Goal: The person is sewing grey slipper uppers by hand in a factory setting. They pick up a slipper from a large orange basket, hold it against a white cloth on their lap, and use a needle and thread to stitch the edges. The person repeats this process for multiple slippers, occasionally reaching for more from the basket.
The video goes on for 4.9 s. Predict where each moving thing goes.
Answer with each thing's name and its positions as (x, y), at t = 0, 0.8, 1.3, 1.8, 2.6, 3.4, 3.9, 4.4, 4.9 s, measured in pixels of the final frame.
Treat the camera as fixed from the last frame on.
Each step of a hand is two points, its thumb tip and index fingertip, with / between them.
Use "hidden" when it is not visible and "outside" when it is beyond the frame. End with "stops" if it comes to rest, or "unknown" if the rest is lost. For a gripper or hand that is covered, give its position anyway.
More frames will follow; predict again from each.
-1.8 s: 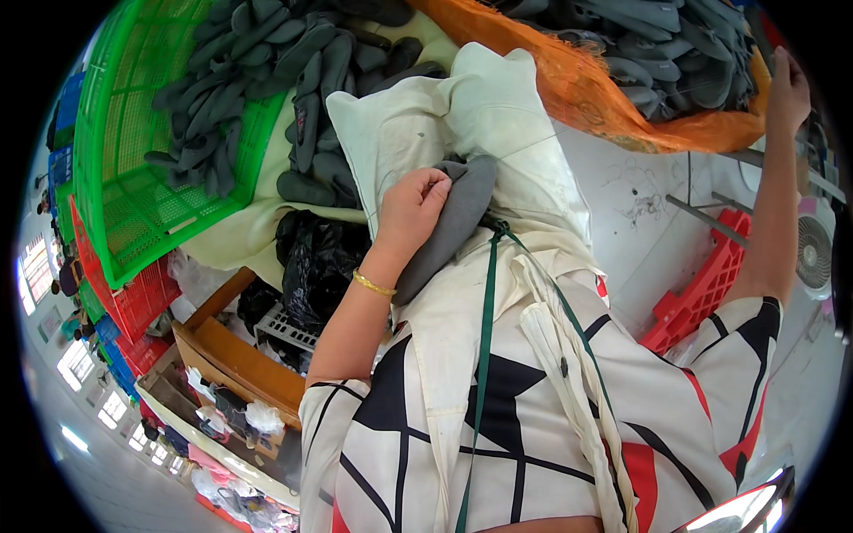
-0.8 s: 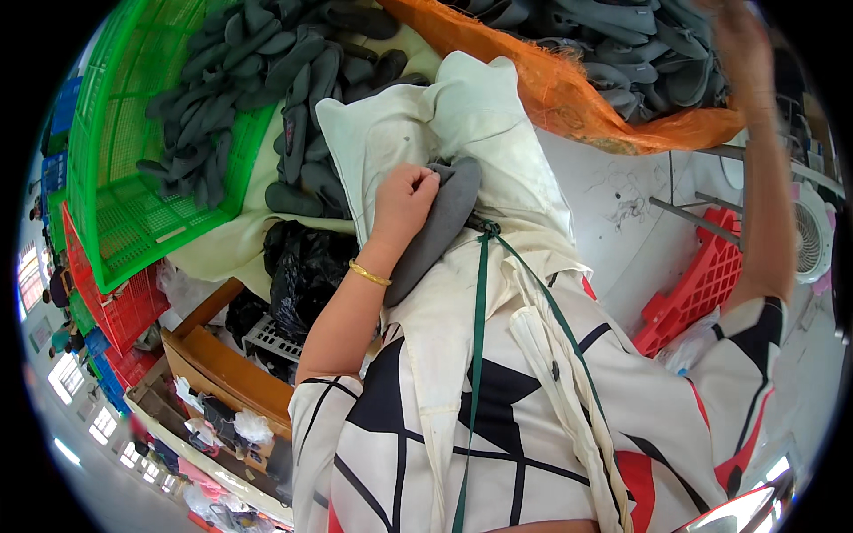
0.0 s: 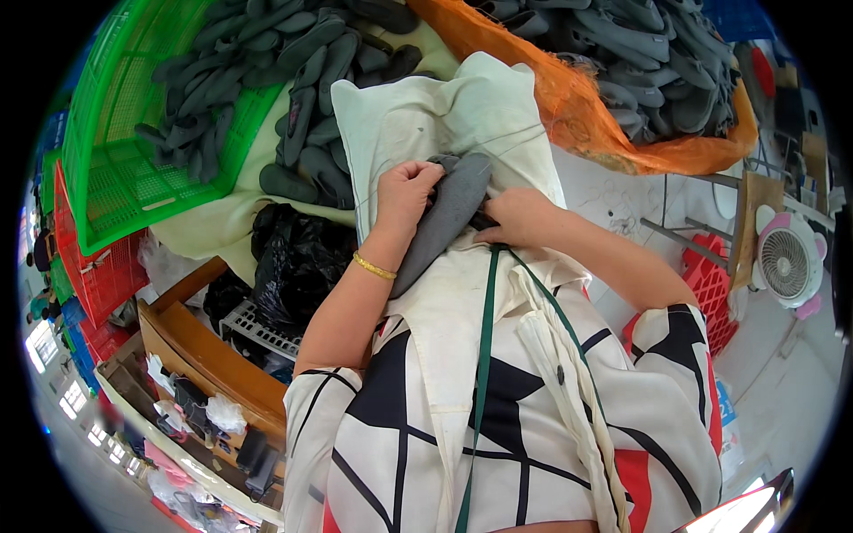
grey slipper with bow: (444, 220) (448, 228) (449, 231) (455, 225) (409, 184) (412, 141) outside (572, 10) outside
sewing needle with thread: (435, 165) (432, 168) (433, 168) (449, 195) hidden hidden hidden hidden hidden
small thread snips: (482, 220) (452, 164) (449, 163) (485, 215) stops
large orange woven sack: (606, 100) (606, 100) (606, 100) (606, 100) (606, 100) (606, 100) (606, 100) outside (578, 13)
left hand: (440, 167)/(441, 173) (437, 168)/(438, 174) (440, 169)/(439, 174) (454, 197)/(450, 204) (428, 195)/(435, 174) (466, 147)/(469, 129) (416, 87)/(416, 86) (473, 32)/(489, 15) (431, 58)/(428, 58)
right hand: (491, 237)/(504, 224) (466, 180)/(475, 170) (463, 182)/(474, 175) (506, 190)/(504, 183) (486, 144)/(491, 160) (500, 140)/(495, 155) outside (615, 16)/(599, 25) (593, 7)/(581, 19)

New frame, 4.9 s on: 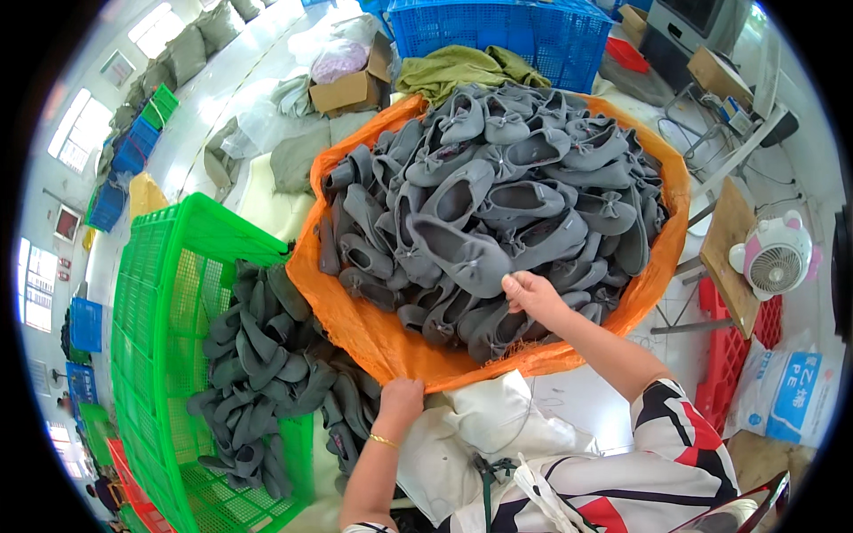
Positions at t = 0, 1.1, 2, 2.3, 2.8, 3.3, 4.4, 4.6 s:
grey slipper with bow: (461, 253) (432, 324) (432, 324) (432, 324) (432, 324) hidden hidden hidden
small grey fabric bow: hidden hidden hidden hidden hidden (485, 496) (467, 483) (471, 496)
sewing needle with thread: hidden hidden hidden hidden (482, 427) (429, 511) (447, 502) (456, 503)
large orange woven sack: (493, 247) (511, 479) stops
left hand: (419, 392)/(417, 392) (502, 389)/(498, 395) (519, 413)/(515, 416) (500, 408)/(499, 413) (482, 433)/(469, 409) (427, 507)/(431, 505) (461, 510)/(458, 508) (465, 521)/(455, 518)
right hand: (504, 282)/(502, 292) (478, 204)/(461, 151) (437, 173)/(430, 147) (449, 236)/(447, 217) (491, 428)/(487, 427) (589, 359)/(590, 370) (483, 485)/(480, 483) (477, 496)/(477, 494)

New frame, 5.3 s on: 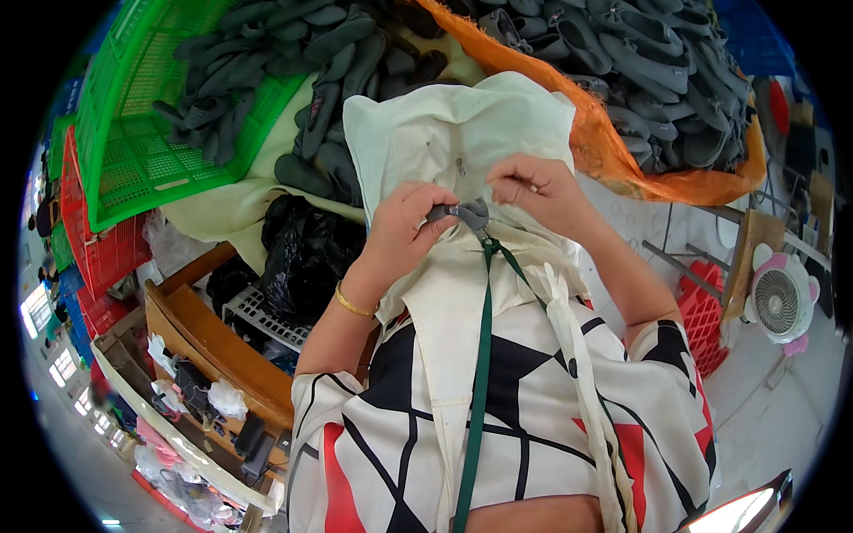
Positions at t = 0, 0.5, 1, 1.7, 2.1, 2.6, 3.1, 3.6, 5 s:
small grey fabric bow: (461, 215) (466, 227) (473, 242) (486, 263) (487, 264) (465, 238) (467, 211) (431, 186) (539, 133)
sewing needle with thread: (489, 183) (472, 216) (471, 229) (482, 251) (482, 251) (479, 234) hidden hidden (544, 122)
left hand: (452, 221)/(451, 203) (454, 229)/(456, 211) (460, 245)/(461, 228) (473, 264)/(476, 250) (475, 266)/(476, 253) (476, 249)/(477, 238) (478, 226)/(472, 216) (418, 206)/(407, 206) (349, 170)/(346, 175)
right hand: (499, 189)/(492, 184) (495, 223)/(482, 216) (489, 232)/(480, 232) (497, 252)/(490, 252) (493, 253)/(490, 254) (488, 239)/(471, 216) (469, 226)/(476, 226) (662, 80)/(662, 83) (550, 124)/(546, 121)

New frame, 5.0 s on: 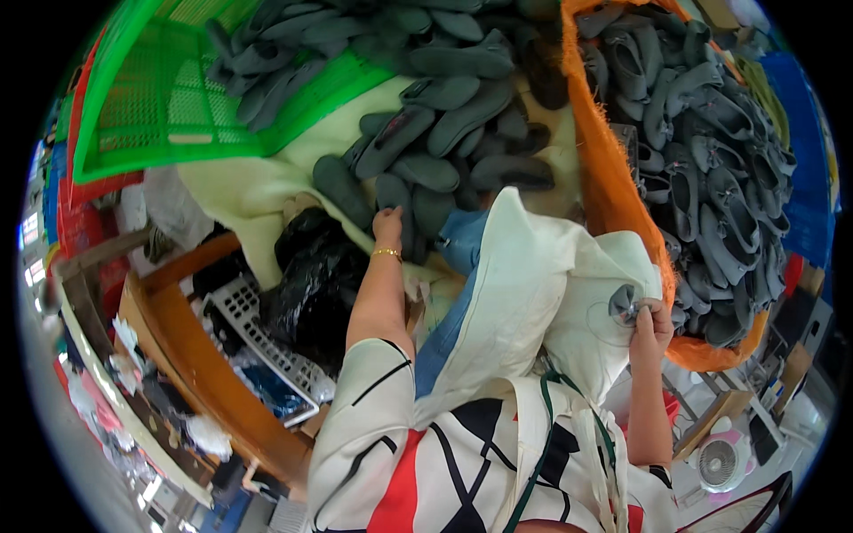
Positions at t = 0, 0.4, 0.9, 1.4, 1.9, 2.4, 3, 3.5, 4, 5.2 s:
grey slipper: (393, 204) (421, 193) (489, 341) (493, 342) (492, 342) (490, 348) (487, 344) (477, 353) (492, 345) (548, 364)
small grey fabric bow: (624, 304) (618, 297) (549, 338) (492, 358) (495, 363) (499, 368) (499, 362) (498, 357) (502, 364) (554, 358)
sewing needle with thread: (637, 306) (633, 303) (562, 340) (532, 348) (516, 344) (515, 348) (513, 345) (513, 337) (649, 315) (576, 384)
left hand: (402, 205)/(395, 206) (423, 187)/(419, 181) (508, 374)/(498, 346) (488, 333)/(491, 335) unknown
right hand: (641, 312)/(639, 307) (635, 304)/(631, 301) (568, 346)/(558, 340) (538, 360)/(537, 350) (530, 353)/(524, 342) (527, 357)/(523, 348) (524, 353)/(523, 344) (524, 340)/(528, 333) (672, 311)/(661, 313) (577, 392)/(584, 392)

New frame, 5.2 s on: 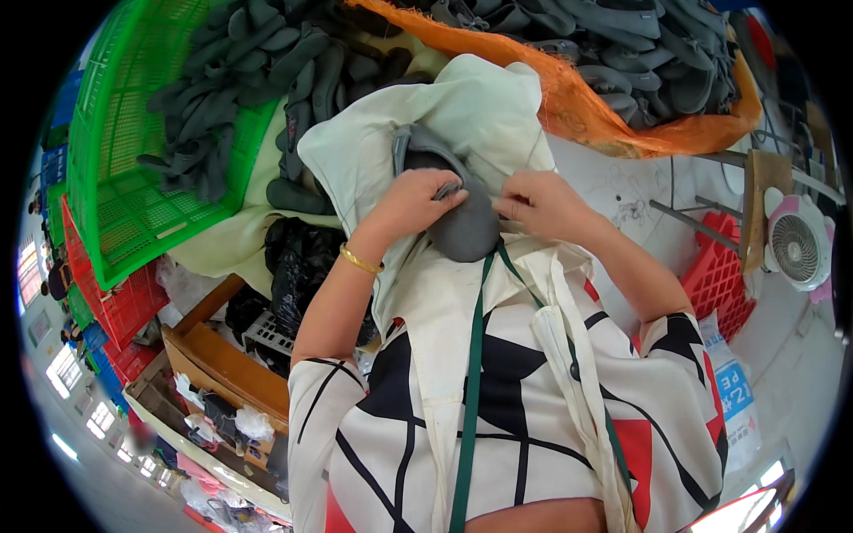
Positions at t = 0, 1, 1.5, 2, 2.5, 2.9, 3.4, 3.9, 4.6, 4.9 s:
grey slipper: (446, 197) (451, 182) (449, 181) (448, 179) (442, 181) stops
small grey fabric bow: (448, 189) (448, 203) (447, 202) (450, 203) (464, 200) (465, 197) (468, 197) (471, 195) (452, 222) (455, 227)
sewing needle with thread: (494, 201) (465, 204) (458, 208) (459, 210) (472, 211) (477, 207) (478, 204) (469, 209) (456, 216) (454, 210)
left hand: (465, 193)/(454, 183) (438, 200)/(452, 203) (436, 200)/(452, 203) (441, 201)/(453, 202) (461, 208)/(462, 206) (464, 205)/(462, 199) (466, 206)/(464, 203) (473, 212)/(468, 207) (469, 221)/(464, 210) (469, 227)/(468, 214)
right hand: (501, 207)/(516, 205) (486, 210)/(481, 207) (479, 215)/(471, 211) (480, 215)/(471, 211) (475, 216)/(479, 221) (475, 208)/(482, 213) (475, 200)/(475, 195) (465, 204)/(465, 192) (469, 216)/(469, 212) (465, 201)/(462, 201)

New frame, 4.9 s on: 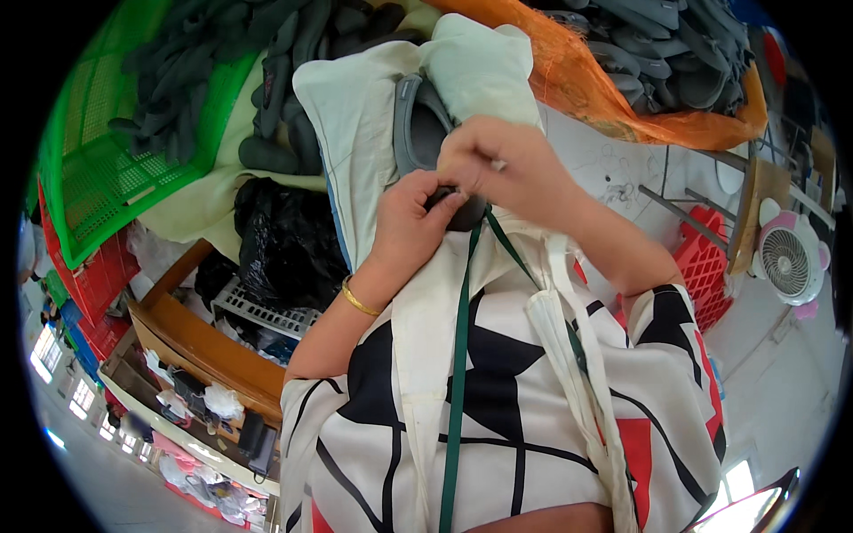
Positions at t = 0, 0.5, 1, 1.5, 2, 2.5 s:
small grey fabric bow: (441, 197) (457, 208) (452, 197) stops
left hand: (457, 199)/(457, 184) (455, 215)/(457, 198) (448, 206)/(448, 191) (445, 211)/(447, 201) stops

